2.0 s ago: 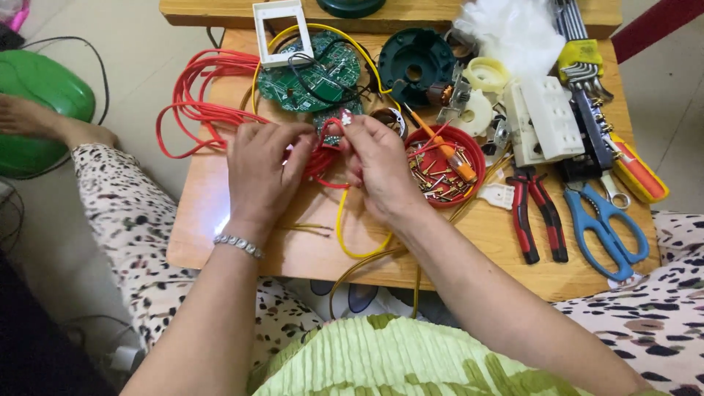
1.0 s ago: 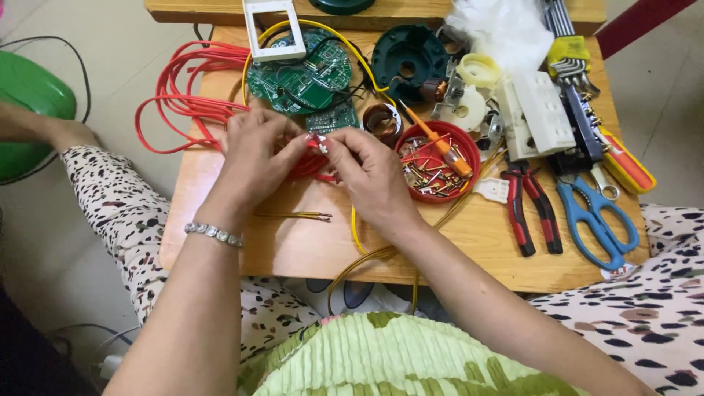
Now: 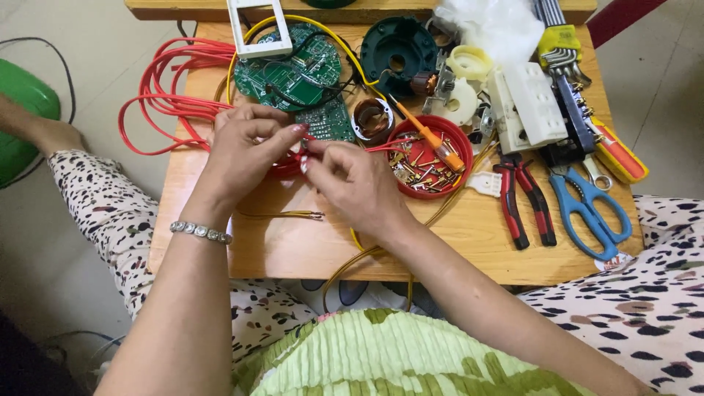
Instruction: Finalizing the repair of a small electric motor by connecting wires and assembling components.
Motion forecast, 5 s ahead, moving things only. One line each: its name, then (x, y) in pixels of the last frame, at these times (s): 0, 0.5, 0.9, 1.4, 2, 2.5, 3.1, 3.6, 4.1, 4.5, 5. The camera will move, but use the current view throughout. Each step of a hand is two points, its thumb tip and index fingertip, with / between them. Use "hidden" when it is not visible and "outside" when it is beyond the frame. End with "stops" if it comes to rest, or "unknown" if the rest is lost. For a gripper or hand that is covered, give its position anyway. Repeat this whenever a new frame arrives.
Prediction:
long coiled red wire: (200, 108) (197, 109) (198, 109) (197, 112) (177, 100) (196, 113) (201, 110) (193, 113) (214, 125) (220, 124) (221, 125)
left hand: (297, 134)/(288, 156) (267, 107)/(277, 113) (283, 109)/(288, 124) (259, 96)/(278, 111) (197, 77)/(232, 92) (250, 89)/(246, 93) (264, 99)/(260, 94) (276, 116)/(267, 105) (407, 192)/(404, 161) (383, 172)/(380, 156) (354, 93)/(364, 92)
right hand: (309, 167)/(323, 186) (321, 168)/(319, 173) (327, 166)/(321, 171) (320, 175)/(321, 175) (307, 195)/(314, 190) (349, 129)/(330, 143) (452, 112)/(440, 126) (465, 91)/(450, 52) (536, 56)/(517, 27) (584, 53)/(545, 19) (457, 83)/(443, 64)

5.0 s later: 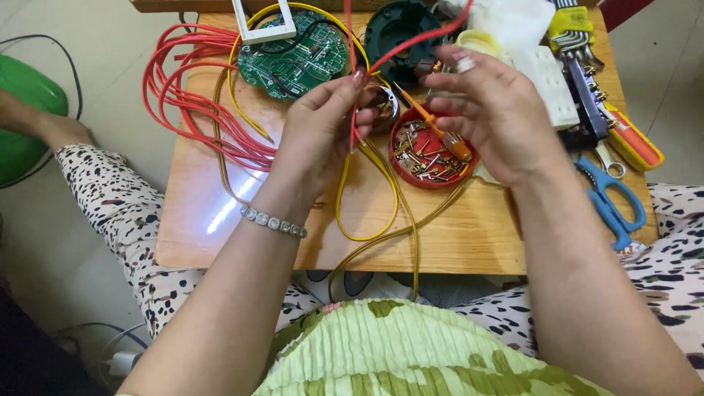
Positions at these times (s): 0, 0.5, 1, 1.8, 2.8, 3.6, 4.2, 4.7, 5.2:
left hand: (353, 80)/(363, 80) (365, 61)/(366, 39) (361, 62)/(366, 47) (355, 93)/(346, 78) (363, 101)/(367, 82) (402, 123)/(404, 94) (369, 109)/(361, 103) (378, 120)/(369, 116) (375, 118)/(372, 117)
right hand: (459, 68)/(444, 49) (412, 100)/(396, 103) (398, 125)/(392, 124) (450, 67)/(437, 51) (620, 24)/(616, 6) (449, 80)/(435, 83) (486, 65)/(454, 106) (571, 131)/(575, 148) (545, 156)/(547, 164)

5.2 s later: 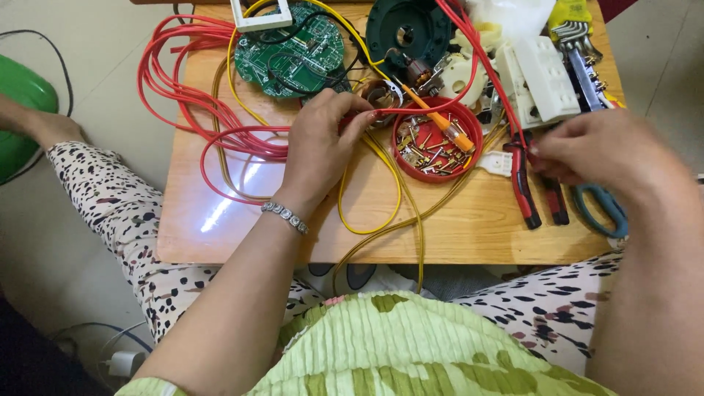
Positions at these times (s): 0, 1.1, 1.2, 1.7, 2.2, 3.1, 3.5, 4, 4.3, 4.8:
red and black pliers: (532, 176) (583, 199) (586, 200) (541, 170) (517, 97) (403, 141) stops
white socket cover: (549, 77) (567, 112) (572, 120) (563, 120) (565, 130) (569, 157) stops
cream socket base: (517, 86) (540, 119) (544, 118) (520, 147) stops
left hand: (370, 115)/(367, 113) (368, 119)/(366, 115) (366, 117)/(365, 114) (365, 112)/(365, 111) (362, 108)/(362, 109) (357, 95)/(356, 89) (348, 71)/(344, 70) (365, 81)/(367, 57) (351, 67)/(349, 41) (351, 62)/(341, 43)
right hand: (539, 150)/(541, 158) (564, 221)/(588, 205) (574, 221)/(578, 201) (539, 183)/(518, 169) (505, 149)/(501, 91) (404, 145)/(358, 134) (394, 169)/(368, 186) (392, 153)/(387, 172) stops

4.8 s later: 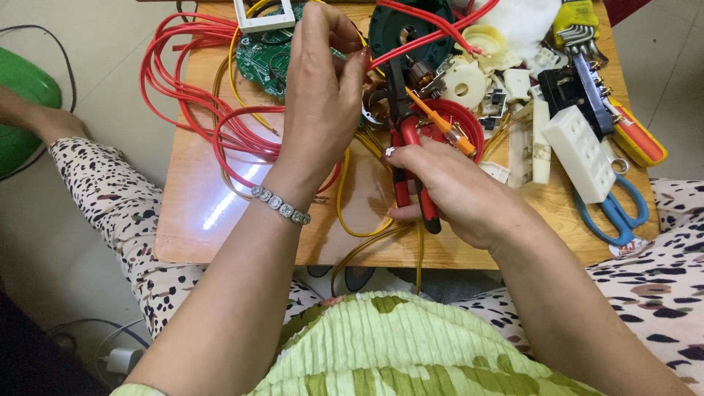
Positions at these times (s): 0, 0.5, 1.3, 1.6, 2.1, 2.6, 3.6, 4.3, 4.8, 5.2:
long coiled red wire: (215, 110) (212, 107) (210, 106) (209, 106) (209, 108) (207, 108) (200, 110) (196, 112) stops
red and black pliers: (407, 134) (408, 128) (409, 128) (409, 128) (407, 129) (411, 130) (410, 135) (403, 144) (404, 151) (399, 153)
left hand: (358, 56)/(347, 36) (379, 74)/(369, 54) (376, 80)/(369, 63) (375, 80)/(367, 62) (373, 82)/(365, 71) (355, 109)/(350, 114) (359, 108)/(363, 109) (368, 111)/(371, 111) (366, 109)/(377, 115) (365, 114)/(371, 124)
right hand: (394, 149)/(389, 168) (396, 142)/(388, 160) (401, 147)/(393, 167) (400, 144)/(392, 166) (398, 146)/(392, 168) (395, 143)/(397, 157) (387, 165)/(390, 166) (387, 176)/(390, 175) (393, 178)/(392, 184) (388, 181)/(393, 188)

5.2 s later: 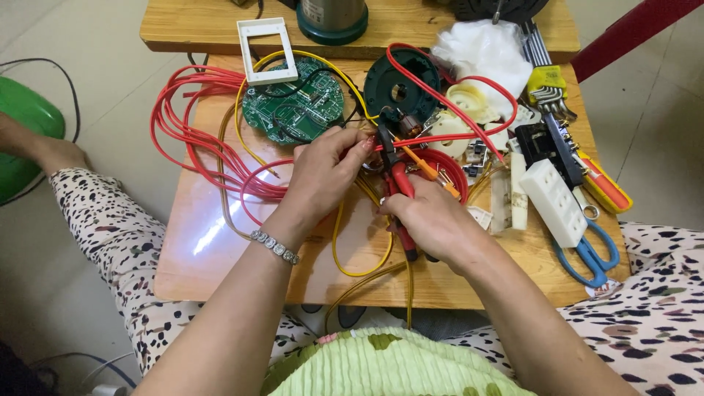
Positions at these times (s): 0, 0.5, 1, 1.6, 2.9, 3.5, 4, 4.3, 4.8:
long coiled red wire: (209, 143) (210, 144) (212, 142) (212, 146) (203, 158) (200, 152) (204, 155) (205, 153) (197, 136)
red and black pliers: (397, 181) (398, 179) (397, 179) (395, 182) (394, 173) (391, 176) (392, 172) (389, 174) (379, 192)
left hand: (366, 145)/(371, 153) (368, 139)/(370, 155) (365, 143)/(370, 155) (366, 150)/(370, 161) (362, 134)/(366, 143) (367, 141)/(370, 141) (362, 138)/(369, 136) (357, 134)/(364, 135) (284, 122)/(268, 87)
right hand: (386, 207)/(391, 213) (386, 205)/(382, 197) (385, 208)/(383, 203) (386, 208)/(386, 211) (384, 196)/(383, 192) (367, 192)/(368, 187) (370, 190)/(372, 189) (368, 190)/(366, 190) (374, 199)/(358, 213)

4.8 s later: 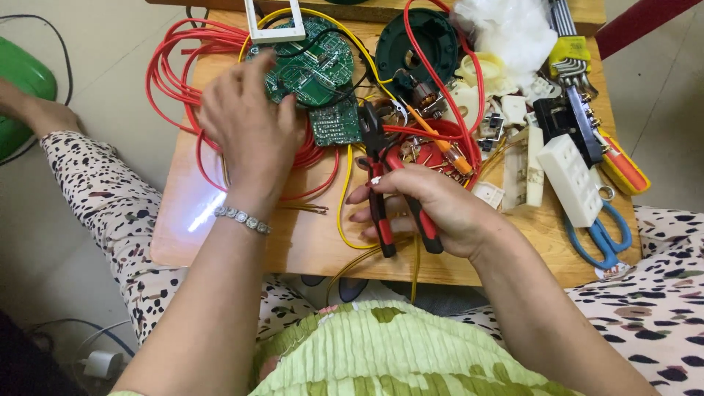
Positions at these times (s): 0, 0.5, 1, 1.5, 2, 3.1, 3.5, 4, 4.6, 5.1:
long coiled red wire: (196, 101) (204, 106) (238, 109) stops
short piece of red wire: (451, 97) (451, 97) (451, 97) (473, 94) (467, 93) (468, 68) (430, 35) (402, 32) (370, 66) (321, 66)
red and black pliers: (387, 174) (394, 162) (392, 187) (460, 168) (472, 163) (496, 143) (503, 144) (506, 153) (457, 149) (427, 152)
left hand: (289, 98)/(273, 59) (313, 91)/(266, 46) (355, 129)/(360, 117) (379, 138)/(387, 130) (430, 161)/(422, 156) (436, 134)/(434, 124) (404, 98)/(404, 96) (390, 80)/(392, 53) (377, 76)/(381, 75) (331, 72)/(337, 67)
right hand: (382, 180)/(364, 196) (392, 173)/(359, 182) (404, 189)/(354, 184) (447, 161)/(426, 175) (464, 157)/(451, 174) (483, 134)/(481, 138) (494, 138)/(486, 152) (500, 148)/(493, 163) (452, 145)/(426, 142) (426, 176)/(394, 145)

